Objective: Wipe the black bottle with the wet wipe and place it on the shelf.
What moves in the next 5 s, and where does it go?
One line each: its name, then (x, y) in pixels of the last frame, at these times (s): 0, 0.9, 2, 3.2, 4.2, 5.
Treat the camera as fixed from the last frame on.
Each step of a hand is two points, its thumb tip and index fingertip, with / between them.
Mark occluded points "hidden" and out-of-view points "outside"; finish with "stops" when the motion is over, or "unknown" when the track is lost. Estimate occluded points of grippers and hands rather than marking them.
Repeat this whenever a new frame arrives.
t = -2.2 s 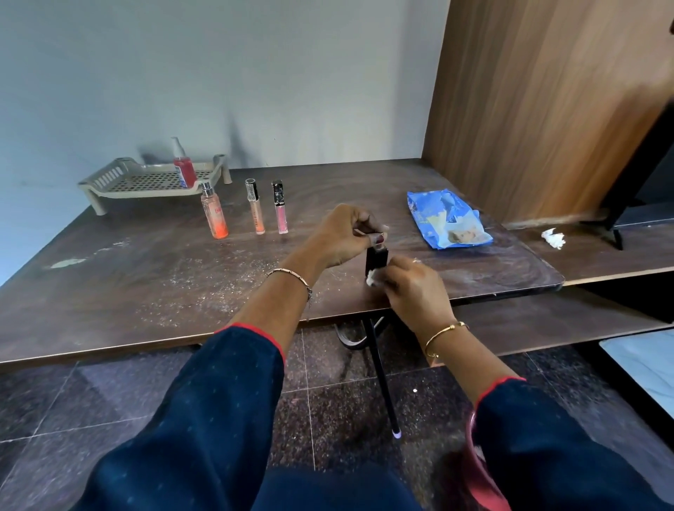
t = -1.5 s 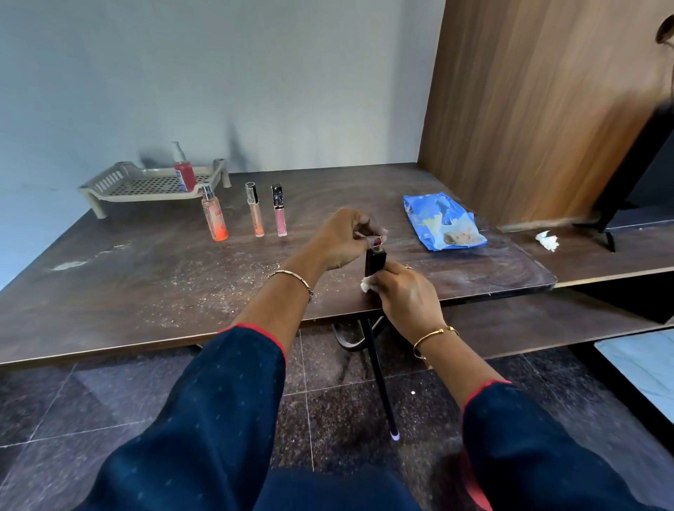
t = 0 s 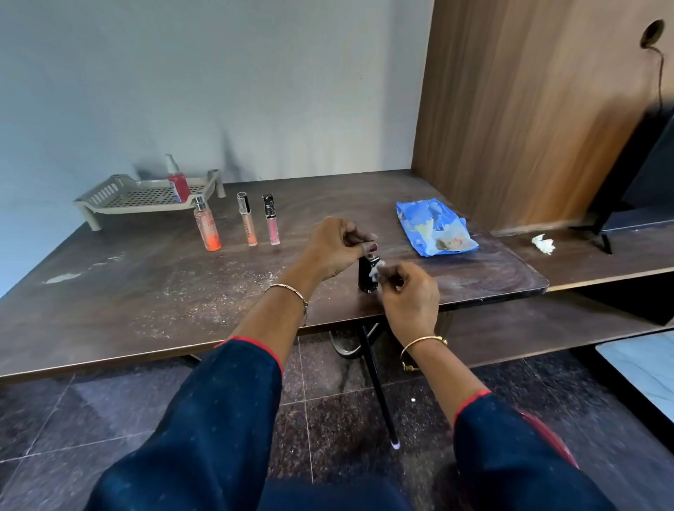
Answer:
white wet wipe: (377, 271) (372, 277) (368, 286) (377, 293) (381, 260) (385, 277)
right hand: (380, 277)/(381, 275) (377, 280)/(376, 277) (377, 288)/(377, 287) (391, 299)/(385, 297) (383, 263)/(383, 261) (392, 281)/(382, 269)

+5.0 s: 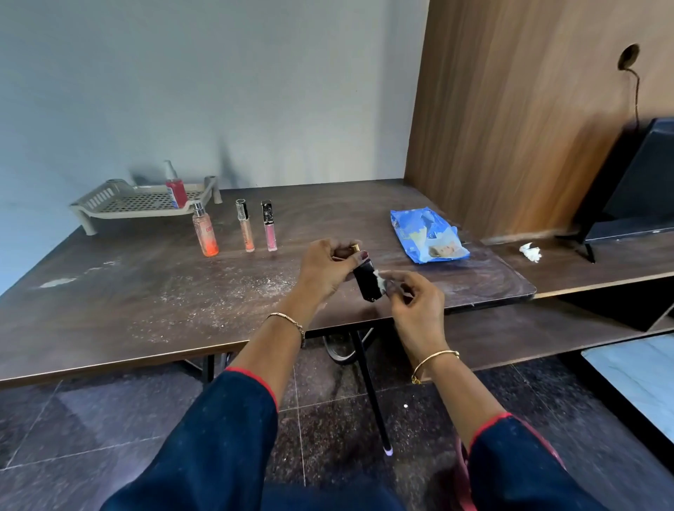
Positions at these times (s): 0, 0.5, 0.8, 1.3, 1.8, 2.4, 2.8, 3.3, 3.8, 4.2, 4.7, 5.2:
black bottle with gold cap: (366, 279) (337, 275) (337, 270) (332, 268) (328, 267) (319, 263) (304, 266) (302, 273) (294, 266) (299, 276) (290, 277) (285, 283)
white wet wipe: (381, 282) (353, 288) (359, 283) (355, 270) (369, 275) (339, 280) (335, 283) (310, 274) (335, 277) (308, 278) (303, 299) (298, 290)
left hand: (365, 257)/(364, 247) (332, 251)/(329, 251) (326, 248)/(324, 249) (319, 245)/(318, 244) (311, 247)/(316, 236) (304, 243)/(309, 227) (292, 235)/(304, 229) (299, 240)/(309, 236) (285, 233)/(298, 224) (295, 241)/(308, 237) (288, 245)/(299, 244) (293, 273)/(296, 259)
right hand: (388, 287)/(379, 275) (364, 294)/(351, 288) (372, 291)/(361, 277) (362, 278)/(354, 261) (371, 278)/(370, 268) (357, 292)/(342, 278) (341, 289)/(336, 272) (332, 284)/(311, 273) (354, 288)/(338, 272) (328, 285)/(308, 274) (319, 309)/(303, 300) (313, 295)/(297, 287)

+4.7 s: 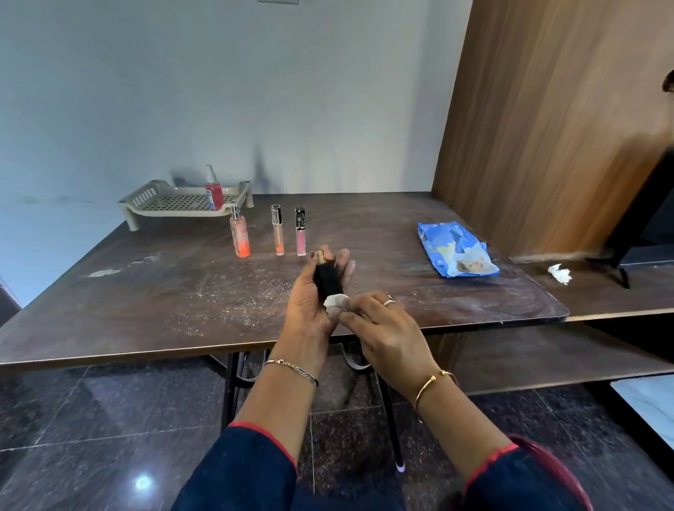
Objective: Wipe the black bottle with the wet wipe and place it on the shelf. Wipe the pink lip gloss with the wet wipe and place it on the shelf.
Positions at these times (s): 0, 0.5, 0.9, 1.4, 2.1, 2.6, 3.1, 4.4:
black bottle with gold cap: (329, 282) (321, 288) (313, 281) (285, 268) (165, 206) (190, 186) (195, 197) (201, 194)
white wet wipe: (336, 305) (334, 296) (326, 280) (324, 266) (245, 193) (262, 164) (270, 163) (354, 220)
pink lip gloss with black cap: (300, 232) (300, 232) (300, 232) (300, 232) (300, 232) (300, 232) (300, 232) (335, 237)
left hand: (323, 251)/(334, 251) (325, 279)/(330, 265) (315, 283)/(321, 267) (269, 268)/(272, 254) (163, 167)/(158, 171) (194, 164)/(185, 165) (199, 175)/(185, 175) (335, 209)/(333, 203)
right hand: (352, 316)/(336, 306) (348, 301)/(331, 293) (342, 291)/(326, 277) (340, 277)/(327, 272) (250, 197)/(235, 182) (263, 165)/(254, 162) (270, 163)/(260, 162) (359, 226)/(359, 219)

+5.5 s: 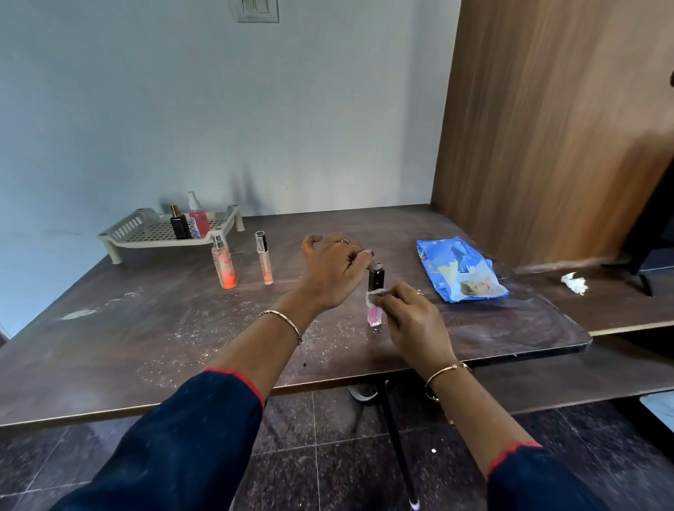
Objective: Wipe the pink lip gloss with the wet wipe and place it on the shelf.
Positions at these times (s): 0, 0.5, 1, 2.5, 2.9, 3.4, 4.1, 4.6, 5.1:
white wet wipe: (374, 297) (377, 295) (379, 283) (381, 319) (395, 305) (391, 294) (372, 263) (381, 282) (372, 290)
left hand: (365, 247)/(379, 267) (362, 245)/(380, 268) (365, 247)/(381, 268) (386, 251)/(363, 265) (388, 263)/(376, 255) (385, 251)/(362, 262) (372, 262)/(366, 265) (371, 266)/(365, 267) (365, 266)/(361, 265)
right hand: (387, 306)/(377, 297) (388, 300)/(378, 293) (391, 288)/(381, 277) (400, 336)/(391, 332) (405, 317)/(397, 310) (399, 300)/(395, 296) (381, 271)/(376, 267) (391, 294)/(380, 287) (387, 303)/(373, 296)

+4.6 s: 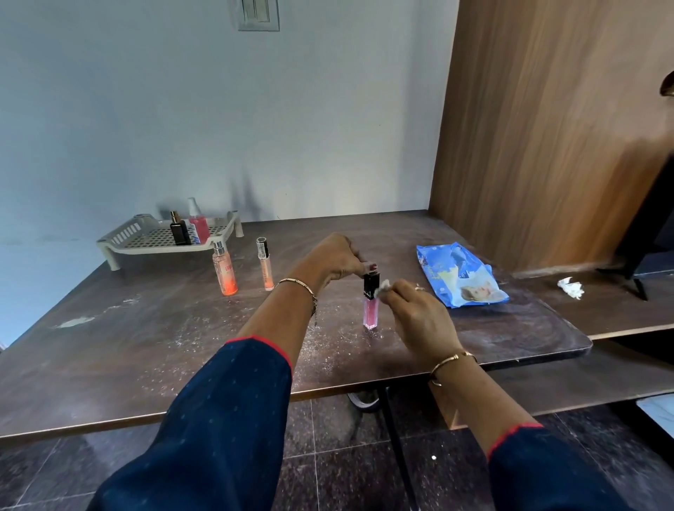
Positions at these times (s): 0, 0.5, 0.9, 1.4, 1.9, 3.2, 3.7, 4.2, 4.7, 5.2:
white wet wipe: (383, 288) (374, 295) (369, 292) (366, 326) (400, 281) (361, 279) (359, 321) (394, 316) (363, 278) (365, 278)
pink lip gloss with black cap: (371, 300) (371, 301) (371, 300) (371, 299) (368, 300) (362, 306) (364, 299) (358, 303) stops
left hand: (373, 271)/(367, 273) (367, 272)/(363, 271) (371, 272)/(366, 272) (373, 268)/(371, 268) (367, 267)/(367, 272) (360, 270)/(364, 274) (362, 269)/(364, 273) (366, 265)/(361, 277) (362, 268)/(356, 280) (360, 274)/(359, 273)
right hand: (394, 300)/(382, 293) (389, 309)/(375, 302) (382, 305)/(370, 296) (382, 335)/(369, 332) (407, 287)/(403, 278) (370, 294)/(357, 281) (366, 327)/(360, 323) (394, 316)/(397, 317) (362, 285)/(368, 281) (364, 284)/(367, 283)

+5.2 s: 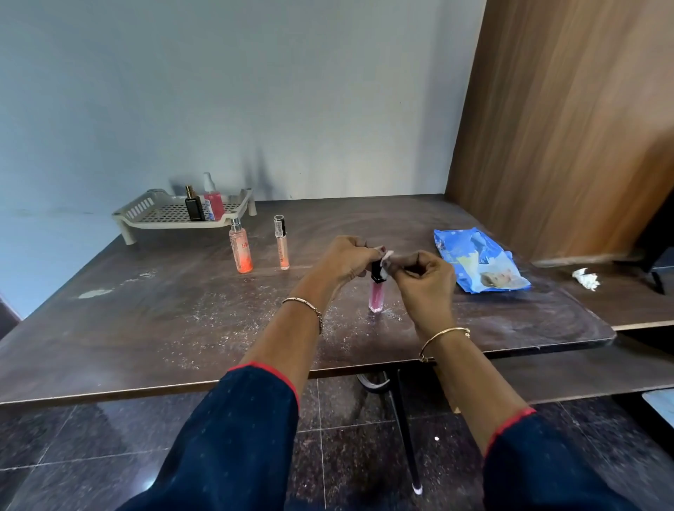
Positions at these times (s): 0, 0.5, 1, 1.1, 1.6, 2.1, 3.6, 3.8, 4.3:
white wet wipe: (386, 259) (384, 258) (374, 293) (371, 303) (414, 298) (424, 278) (404, 255) (404, 266) (412, 246)
pink lip gloss with black cap: (377, 284) (377, 285) (377, 282) (378, 282) (376, 281) (413, 265) (401, 274) (400, 276) (403, 272)
left hand: (381, 255)/(380, 255) (382, 250)/(378, 251) (381, 249)/(373, 248) (383, 250)/(377, 257) (381, 258)/(382, 243) (402, 238)/(403, 236) (397, 245)/(411, 242) (395, 247)/(410, 244) (404, 247)/(417, 252)
right hand: (386, 266)/(389, 264) (386, 265)/(384, 260) (373, 292)/(377, 298) (374, 303)/(377, 309) (419, 299)/(419, 296) (431, 289)/(426, 283) (421, 261)/(407, 252) (419, 273)/(406, 262) (413, 249)/(411, 242)

